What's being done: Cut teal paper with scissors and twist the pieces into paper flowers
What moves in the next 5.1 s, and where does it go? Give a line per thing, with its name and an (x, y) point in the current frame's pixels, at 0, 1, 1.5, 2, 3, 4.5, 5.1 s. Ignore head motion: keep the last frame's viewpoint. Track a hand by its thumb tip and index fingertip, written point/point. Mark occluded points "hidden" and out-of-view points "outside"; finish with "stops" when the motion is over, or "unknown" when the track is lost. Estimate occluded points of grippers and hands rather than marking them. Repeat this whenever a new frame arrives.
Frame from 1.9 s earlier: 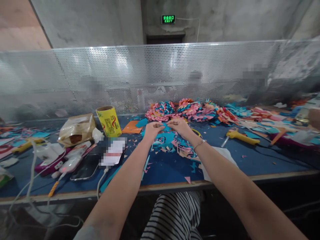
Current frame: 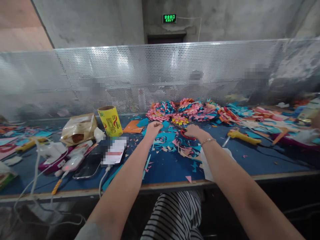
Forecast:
scissors with red and yellow handles: (186, 134) (182, 122) (174, 124) (170, 126) (167, 126) (175, 120) (176, 119)
small teal paper piece: (164, 124) (157, 121) (155, 119) (155, 117) (154, 118) (163, 123) (164, 123)
left hand: (164, 125)/(162, 126) (161, 122)/(156, 124) (159, 119)/(156, 121) (158, 118)/(154, 121) (158, 119)/(153, 120) (164, 121)/(160, 123) (166, 122)/(161, 123)
right hand: (183, 133)/(185, 131) (182, 126)/(186, 127) (169, 123)/(170, 125) (164, 128)/(167, 130) (162, 128)/(168, 132) (164, 124)/(172, 122) (165, 124)/(172, 123)

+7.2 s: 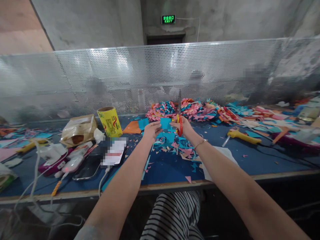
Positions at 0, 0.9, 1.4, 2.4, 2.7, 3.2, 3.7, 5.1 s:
scissors with red and yellow handles: (179, 118) (179, 118) (186, 134) (197, 133) stops
right hand: (168, 123)/(176, 121) (169, 124)/(176, 122) (185, 134)/(187, 131) (168, 127)/(169, 125) (169, 126)/(168, 123) (170, 124)/(169, 124) (171, 127)/(166, 121) (170, 121)/(168, 120)

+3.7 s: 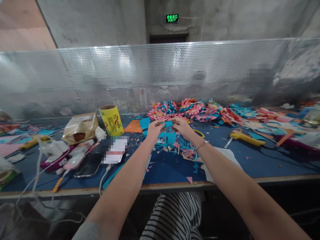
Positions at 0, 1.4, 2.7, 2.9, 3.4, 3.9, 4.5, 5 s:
right hand: (173, 127)/(167, 121) (172, 120)/(170, 120) (173, 122)/(170, 121) (174, 122)/(171, 120) (173, 122)/(170, 122) (171, 123)/(171, 116) (169, 122)/(168, 120) (169, 120)/(168, 118)

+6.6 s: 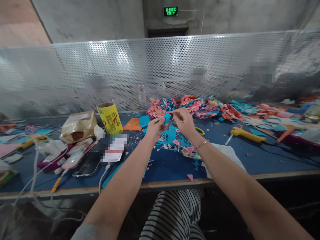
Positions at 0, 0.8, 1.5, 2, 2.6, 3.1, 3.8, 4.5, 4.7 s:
right hand: (174, 115)/(170, 114) (175, 119)/(172, 119) (173, 121)/(168, 119) (170, 120)/(170, 120) (168, 121)/(168, 116) (168, 121)/(169, 119) (167, 122)/(171, 123) (167, 124)/(170, 125) (168, 122)/(168, 120)

